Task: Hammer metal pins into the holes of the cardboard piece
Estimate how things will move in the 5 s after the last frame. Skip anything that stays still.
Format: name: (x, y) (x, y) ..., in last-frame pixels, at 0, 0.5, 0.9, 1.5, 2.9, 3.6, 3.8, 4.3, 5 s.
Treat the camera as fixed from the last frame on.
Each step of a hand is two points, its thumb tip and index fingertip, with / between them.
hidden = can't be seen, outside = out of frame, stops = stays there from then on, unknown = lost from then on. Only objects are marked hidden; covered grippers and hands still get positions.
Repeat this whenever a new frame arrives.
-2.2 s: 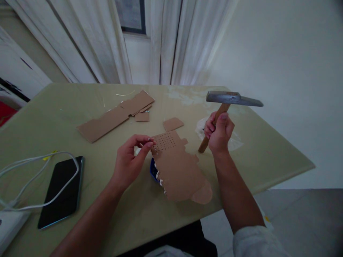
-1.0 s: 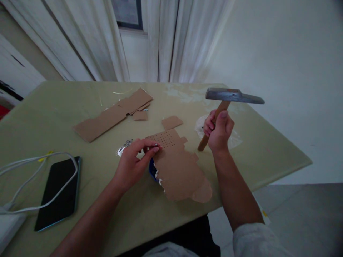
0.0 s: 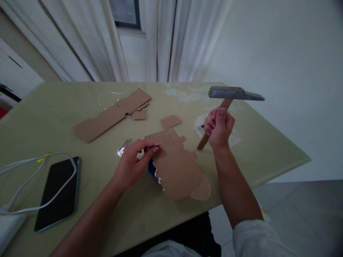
wooden-handled hammer: (225, 105) (226, 105) (225, 104) (205, 121) (185, 130) (184, 128) (181, 131) (186, 129) (184, 131)
right hand: (223, 106)/(214, 120) (222, 106)/(215, 120) (221, 106)/(214, 120) (192, 120)/(205, 132) (172, 136)/(184, 136) (171, 135)/(183, 135) (172, 136)/(184, 136) stops

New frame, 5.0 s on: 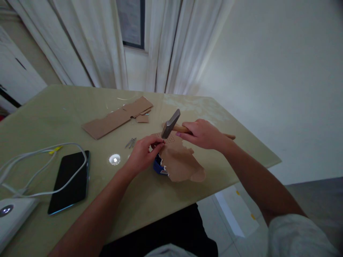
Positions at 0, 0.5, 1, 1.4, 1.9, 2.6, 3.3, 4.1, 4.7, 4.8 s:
wooden-handled hammer: (184, 130) (186, 129) (182, 133) (181, 136) (181, 138) (201, 104) (204, 93) (198, 98) (195, 99) (195, 99)
left hand: (163, 144)/(165, 144) (163, 145)/(165, 144) (167, 151)/(165, 141) (166, 151)/(165, 141) (166, 151)/(165, 141) (164, 144)/(162, 138) (159, 135)/(155, 146) (159, 137)/(156, 144) (162, 137)/(160, 145) (163, 137)/(161, 144)
right hand: (176, 133)/(184, 134) (176, 134)/(185, 135) (175, 137)/(184, 136) (175, 140)/(183, 140) (174, 141)/(182, 140) (191, 105)/(200, 118) (198, 89)/(197, 106) (192, 93)/(192, 109) (190, 95)/(191, 111) (189, 95)/(190, 112)

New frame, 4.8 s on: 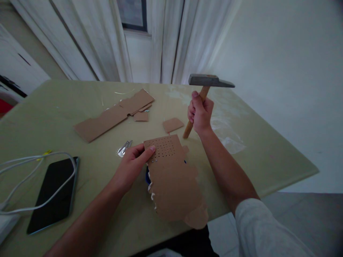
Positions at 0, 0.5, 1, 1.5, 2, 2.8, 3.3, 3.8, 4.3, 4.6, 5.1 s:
left hand: (158, 146)/(158, 152) (159, 147)/(159, 149) (161, 149)/(160, 149) (167, 159)/(166, 156) (167, 156)/(165, 154) (122, 146)/(122, 148) (122, 143)/(123, 144) (153, 148)/(154, 148) (158, 152)/(159, 151) stops

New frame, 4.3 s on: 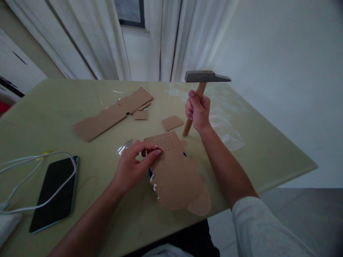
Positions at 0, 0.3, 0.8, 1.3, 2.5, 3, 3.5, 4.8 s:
wooden-handled hammer: (201, 89) (201, 89) (201, 89) (201, 88) (184, 120) (193, 122) (190, 130) (190, 134)
right hand: (190, 88)/(194, 105) (190, 88)/(194, 105) (191, 88)/(194, 105) (191, 87)/(194, 106) (174, 125)/(188, 128) (182, 128)/(201, 130) (179, 137)/(193, 136) (178, 140)/(190, 137)

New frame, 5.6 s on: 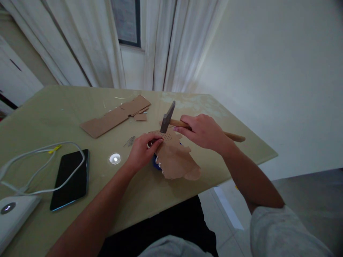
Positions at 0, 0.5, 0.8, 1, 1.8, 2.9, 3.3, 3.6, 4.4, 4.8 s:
wooden-handled hammer: (183, 124) (184, 121) (182, 125) (181, 126) (180, 128) (183, 128) (184, 128) (183, 130) (182, 132) (185, 122)
left hand: (161, 140)/(162, 140) (161, 141)/(162, 140) (161, 141)/(163, 140) (161, 141)/(162, 140) (161, 141)/(162, 141) (162, 141)/(163, 141) (164, 144)/(163, 139) (166, 148)/(163, 136) stops
right hand: (175, 128)/(183, 128) (174, 125)/(183, 127) (174, 128)/(182, 129) (174, 129)/(182, 130) (174, 130)/(182, 131) (174, 132)/(182, 133) (174, 133)/(182, 134) (174, 134)/(182, 136) (173, 136)/(180, 137) (176, 124)/(187, 130)

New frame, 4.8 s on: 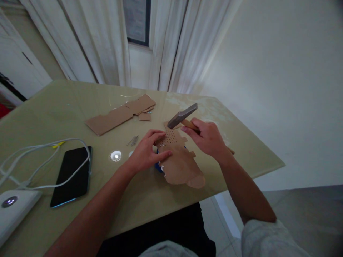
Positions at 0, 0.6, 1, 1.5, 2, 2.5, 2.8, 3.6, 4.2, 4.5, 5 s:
wooden-handled hammer: (191, 126) (221, 119) (226, 117) (234, 115) (236, 116) (235, 116) (233, 116) (229, 116) stops
small metal pin: hidden hidden hidden hidden hidden (139, 138) (141, 133) (147, 160) (148, 156) (150, 142) (167, 139)
left hand: (170, 151)/(167, 136) (140, 140)/(135, 137) (137, 140)/(135, 140) (137, 141)/(133, 145) (137, 141)/(134, 145) (139, 139)/(135, 143) (142, 132)/(138, 134) (146, 161)/(148, 164) (146, 161)/(149, 161) (151, 144)/(148, 143) (167, 137)/(163, 137)
right hand: (182, 128)/(193, 134) (214, 116)/(214, 126) (221, 115)/(218, 125) (230, 115)/(222, 125) (233, 114)/(224, 124) (232, 115)/(223, 125) (228, 115)/(220, 126) (225, 117)/(218, 126) stops

